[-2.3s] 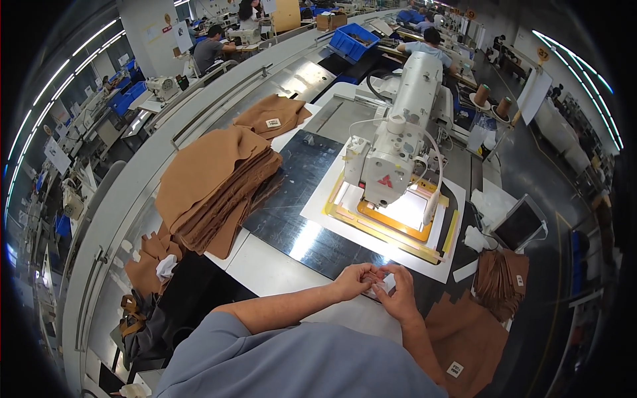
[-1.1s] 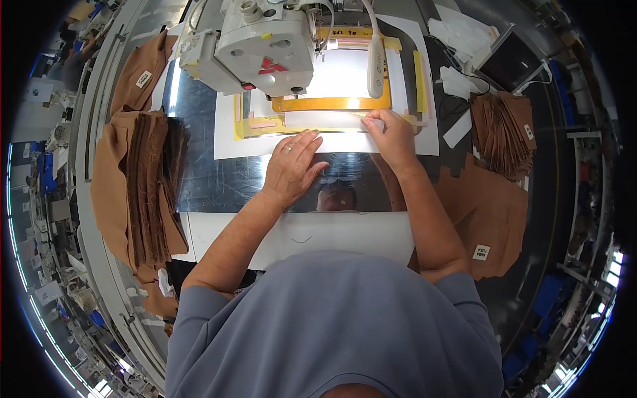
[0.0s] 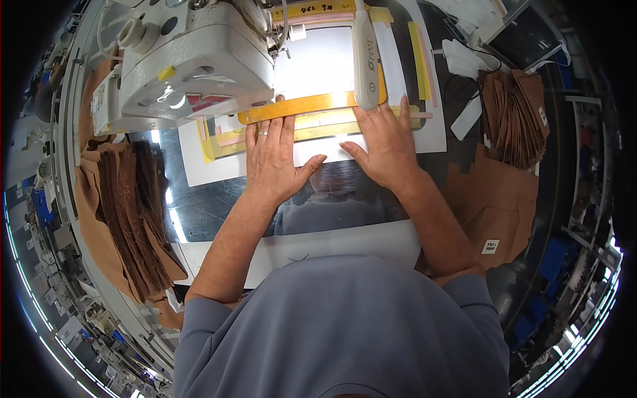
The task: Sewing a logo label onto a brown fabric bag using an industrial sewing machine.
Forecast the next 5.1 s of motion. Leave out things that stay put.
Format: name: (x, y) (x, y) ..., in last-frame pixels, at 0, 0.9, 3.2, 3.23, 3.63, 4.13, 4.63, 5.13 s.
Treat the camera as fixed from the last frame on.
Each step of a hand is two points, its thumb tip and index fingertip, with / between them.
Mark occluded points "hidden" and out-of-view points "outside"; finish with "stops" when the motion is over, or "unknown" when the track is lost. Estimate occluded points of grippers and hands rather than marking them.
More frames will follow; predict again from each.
large brown fabric panel: (95, 219) (95, 219) (106, 237) (104, 236) (227, 203) (333, 195) (329, 190) (323, 186)
left hand: (324, 156)/(288, 108) (326, 142)/(292, 105) (97, 187)/(98, 191) (96, 188)/(99, 191) (293, 263)/(291, 231) (298, 181)/(267, 139) (247, 186)/(237, 179) (245, 153)/(237, 152)
right hand: (343, 144)/(356, 103) (355, 129)/(378, 96) (338, 211)/(337, 183) (338, 212)/(336, 185) (400, 170)/(360, 158) (384, 165)/(395, 139) (415, 165)/(415, 158) (394, 128)/(399, 129)

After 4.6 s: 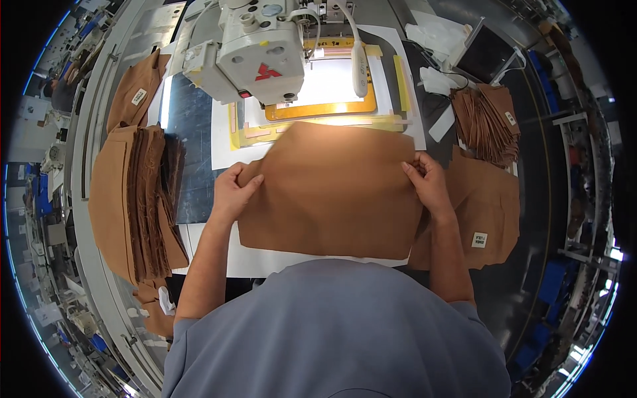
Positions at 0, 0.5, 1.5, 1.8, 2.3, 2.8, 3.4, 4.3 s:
large brown fabric panel: (330, 191) (325, 187) (325, 102) (326, 90) (327, 82) (327, 82) (328, 79) (321, 90)
left hand: (262, 180)/(253, 174) (263, 154)/(255, 154) (241, 99)/(237, 93) (229, 124)/(227, 116) (259, 140)/(242, 121) (261, 141)/(244, 123) (266, 154)/(255, 124) (268, 157)/(250, 133)
right hand: (402, 165)/(401, 161) (383, 137)/(388, 140) (373, 59)/(376, 63) (384, 46)/(389, 38) (378, 121)/(391, 94) (382, 115)/(389, 91) (388, 132)/(390, 110) (391, 142)/(393, 116)

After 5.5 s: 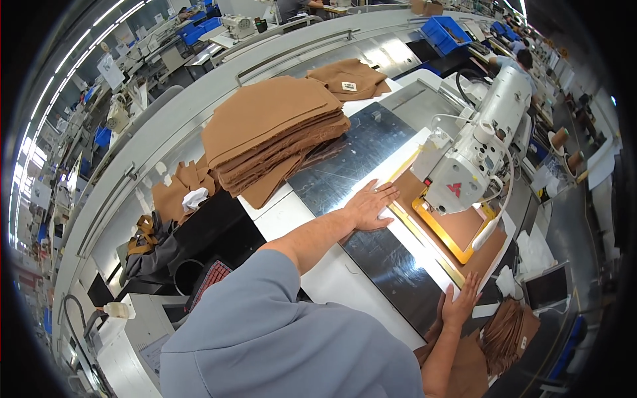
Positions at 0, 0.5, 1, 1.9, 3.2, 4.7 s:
right hand: (452, 287)/(471, 274) (452, 286)/(471, 274) (449, 284)/(470, 271) (448, 286)/(467, 274) (448, 284)/(467, 274) (499, 322)/(501, 322)

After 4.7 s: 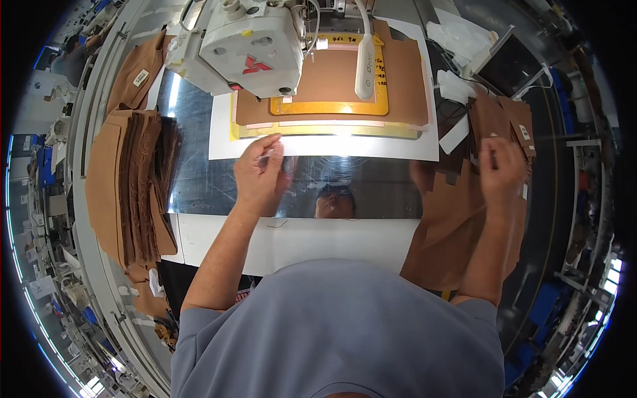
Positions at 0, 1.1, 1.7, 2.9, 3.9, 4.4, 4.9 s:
brown pocket piece with logo label: (519, 124) (348, 180) (353, 138) (325, 87) (319, 84) stops
left hand: (283, 148)/(277, 134) (316, 147)/(314, 144) (309, 141)/(305, 129) (296, 129)/(290, 108) (297, 133)/(291, 106) (296, 133)/(289, 105) (301, 135)/(288, 104)
right hand: (486, 144)/(488, 143) (323, 142)/(324, 138) (324, 93)/(325, 95) (303, 49)/(299, 49) (321, 55)/(320, 52) (299, 49)/(300, 43) (300, 52)/(302, 43)

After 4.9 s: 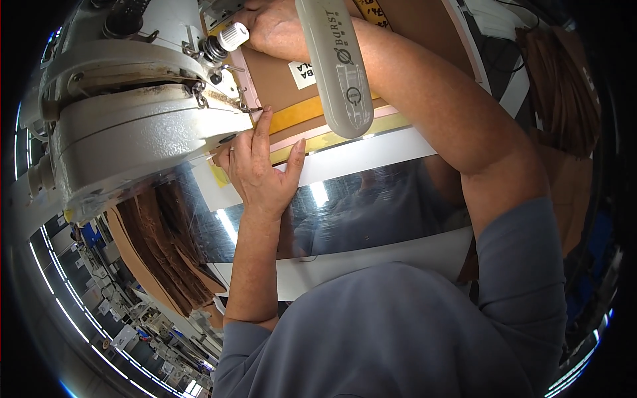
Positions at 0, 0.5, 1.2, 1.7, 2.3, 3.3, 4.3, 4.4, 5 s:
brown pocket piece with logo label: (297, 68) (296, 69) (306, 63) (310, 61) (312, 49) (319, 50) (315, 42) (313, 43) (318, 55)
left hand: (302, 145)/(268, 113) (303, 142)/(267, 112) (300, 140)/(266, 113) (300, 139)/(266, 112) (313, 134)/(276, 110) (323, 135)/(282, 104) (323, 127)/(281, 101) (318, 126)/(278, 101) (329, 143)/(287, 113)
right hand: (257, 31)/(255, 19) (267, 54)/(262, 34) (259, 74)/(251, 48) (272, 85)/(255, 64) (264, 80)/(256, 46) (265, 84)/(257, 46) (262, 76)/(255, 44) (260, 74)/(256, 47) (263, 77)/(257, 53)

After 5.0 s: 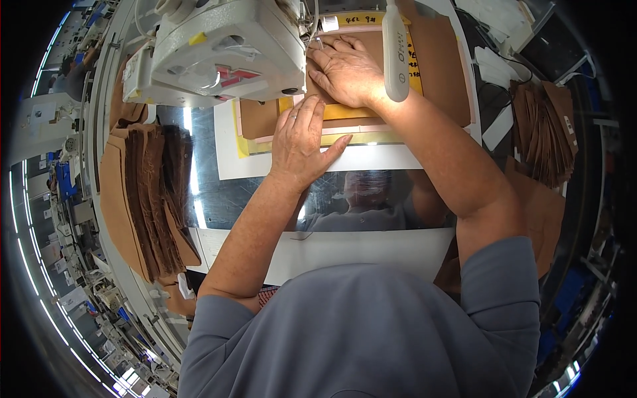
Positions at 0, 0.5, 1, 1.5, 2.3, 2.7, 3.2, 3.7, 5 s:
brown pocket piece with logo label: (355, 68) (353, 81) (354, 97) (355, 111) (357, 127) (356, 127) stops
left hand: (346, 137)/(321, 102) (347, 157)/(323, 117) (348, 173)/(325, 133) (348, 190)/(325, 149) (341, 198)/(327, 166) (325, 141)/(318, 113) (337, 143)/(323, 101) stops
right hand: (308, 69)/(308, 50) (318, 76)/(310, 59) (322, 90)/(310, 72) (324, 109)/(314, 88) (325, 128)/(313, 102) (324, 128)/(313, 101) (404, 89)/(409, 77) (399, 90)/(406, 86) (368, 114)/(371, 99)

